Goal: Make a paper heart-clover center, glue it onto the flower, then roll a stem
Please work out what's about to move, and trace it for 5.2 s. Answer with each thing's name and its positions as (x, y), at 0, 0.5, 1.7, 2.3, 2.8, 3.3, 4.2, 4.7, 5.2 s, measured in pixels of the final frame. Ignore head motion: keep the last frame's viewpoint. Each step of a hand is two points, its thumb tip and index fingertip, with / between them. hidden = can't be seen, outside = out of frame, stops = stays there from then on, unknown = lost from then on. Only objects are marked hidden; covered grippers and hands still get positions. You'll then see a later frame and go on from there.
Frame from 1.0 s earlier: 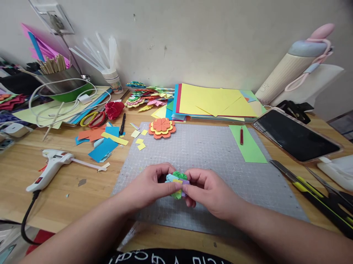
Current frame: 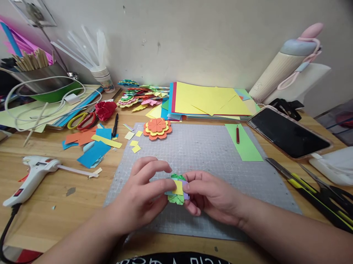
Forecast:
multicolored paper heart clover: (178, 188) (177, 177) (177, 175) (177, 179) (185, 168) (183, 189) (181, 184) (176, 174) (176, 177)
left hand: (158, 189)/(176, 191) (179, 181)/(176, 176) (188, 183)/(181, 176) (187, 179)/(182, 189) (165, 162)/(174, 160) (168, 166)/(156, 185) (178, 176)/(172, 184) (174, 169)/(167, 177) (174, 170)/(169, 171)
right hand: (178, 187)/(182, 192) (178, 181)/(181, 186) (175, 183)/(176, 184) (177, 188)/(177, 191) (187, 173)/(183, 174) (192, 181)/(181, 186) (183, 173)/(186, 181) (184, 169)/(187, 175) (180, 172)/(186, 180)

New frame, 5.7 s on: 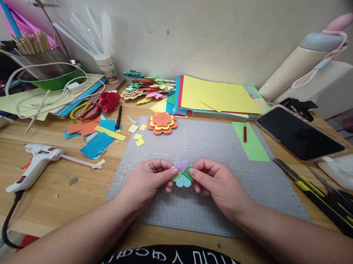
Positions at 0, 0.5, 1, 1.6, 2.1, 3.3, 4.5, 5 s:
multicolored paper heart clover: (183, 174) (179, 168) (180, 166) (181, 170) (182, 169) (182, 173) (179, 168) (177, 165)
left hand: (182, 169)/(176, 173) (179, 165)/(172, 169) (180, 167)/(173, 168) (184, 170)/(176, 175) (182, 168)/(176, 163) (182, 171)/(175, 176) (182, 170)/(176, 175) (179, 166)/(173, 170)
right hand: (187, 168)/(193, 178) (186, 169)/(187, 171) (186, 169)/(188, 175) (185, 176)/(193, 184) (186, 169)/(189, 176) (186, 173)/(190, 178) (197, 160)/(191, 167) (196, 161)/(196, 176)

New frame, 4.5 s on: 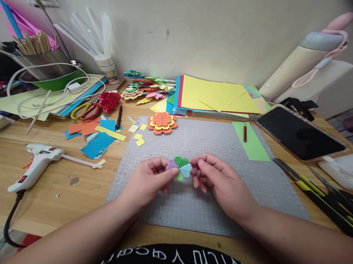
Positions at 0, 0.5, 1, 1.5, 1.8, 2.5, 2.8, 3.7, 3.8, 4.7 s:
multicolored paper heart clover: (179, 168) (177, 164) (177, 164) (175, 162) (176, 163) (176, 163) (178, 165) (181, 171) (181, 171) (185, 196)
left hand: (182, 170)/(175, 174) (179, 166)/(173, 169) (179, 166)/(172, 169) (178, 164)/(171, 169) (178, 164)/(171, 170) (177, 164)/(171, 169) (179, 165)/(177, 172) (183, 174)/(175, 175) (184, 173)/(176, 177) (177, 198)/(181, 192)
right hand: (197, 160)/(191, 167) (196, 160)/(196, 175) (193, 163)/(195, 175) (194, 164)/(192, 166) (199, 155)/(205, 175) (191, 161)/(192, 149) (191, 162)/(194, 177) (190, 176)/(191, 183) (189, 176)/(195, 189) (188, 179)/(193, 202)

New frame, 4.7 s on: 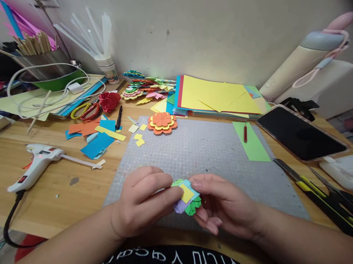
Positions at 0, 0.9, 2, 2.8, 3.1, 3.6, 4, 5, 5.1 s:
multicolored paper heart clover: (185, 197) (178, 177) (177, 178) (179, 176) (178, 178) (179, 177) (179, 183) (182, 177) (182, 177)
left hand: (177, 199)/(181, 193) (185, 177)/(180, 186) (182, 173)/(175, 180) (186, 180)/(183, 183) (187, 180)/(182, 185) (185, 176)/(183, 182) (186, 180)/(179, 186) (185, 176)/(184, 180) (185, 174)/(180, 182)
right hand: (188, 180)/(193, 203) (186, 177)/(194, 192) (184, 183)/(193, 196) (186, 179)/(193, 192) (185, 182)/(195, 195) (188, 178)/(193, 191) (186, 185)/(195, 198) (188, 177)/(195, 191) (188, 176)/(194, 189)

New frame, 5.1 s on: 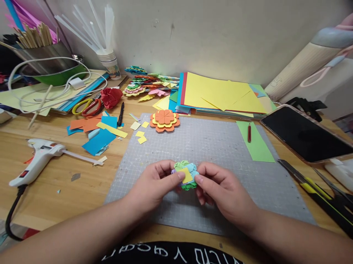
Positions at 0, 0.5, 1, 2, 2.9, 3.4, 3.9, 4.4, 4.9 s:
multicolored paper heart clover: (185, 175) (182, 178) (181, 175) (194, 177) (194, 181) (194, 182) (192, 182) (200, 168) (206, 159)
left hand: (189, 173)/(183, 181) (191, 178)/(183, 181) (188, 175)/(178, 177) (190, 175)/(183, 179) (196, 182)/(185, 182) (196, 183)/(186, 185) (188, 178)/(186, 186) (185, 175)/(179, 159) (190, 184)/(189, 189)
right hand: (192, 175)/(198, 188) (190, 179)/(195, 191) (187, 179)/(188, 181) (191, 176)/(196, 187) (190, 181)/(200, 194) (191, 179)/(199, 195) (189, 179)/(196, 196) (195, 163)/(200, 177) (203, 154)/(205, 166)

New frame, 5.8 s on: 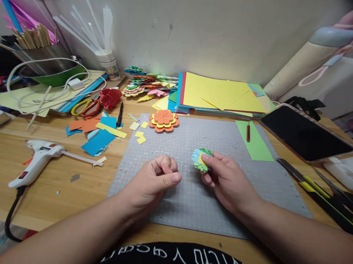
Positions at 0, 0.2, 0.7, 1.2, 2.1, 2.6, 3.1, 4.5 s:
multicolored paper heart clover: (203, 160) (203, 160) (197, 168) (193, 174) (166, 183) stops
left hand: (184, 176)/(165, 178) (179, 166)/(176, 181) (176, 158)/(172, 166) (172, 157)/(168, 159) (147, 140)/(145, 146) (179, 173)/(180, 177) (167, 184)/(171, 182) (118, 234)/(132, 207)
right hand: (201, 154)/(202, 166) (200, 154)/(202, 166) (194, 163)/(194, 174) (189, 167)/(195, 182) (212, 146)/(210, 164) (209, 152)/(184, 171) (206, 158)/(179, 177) (196, 166)/(188, 176)

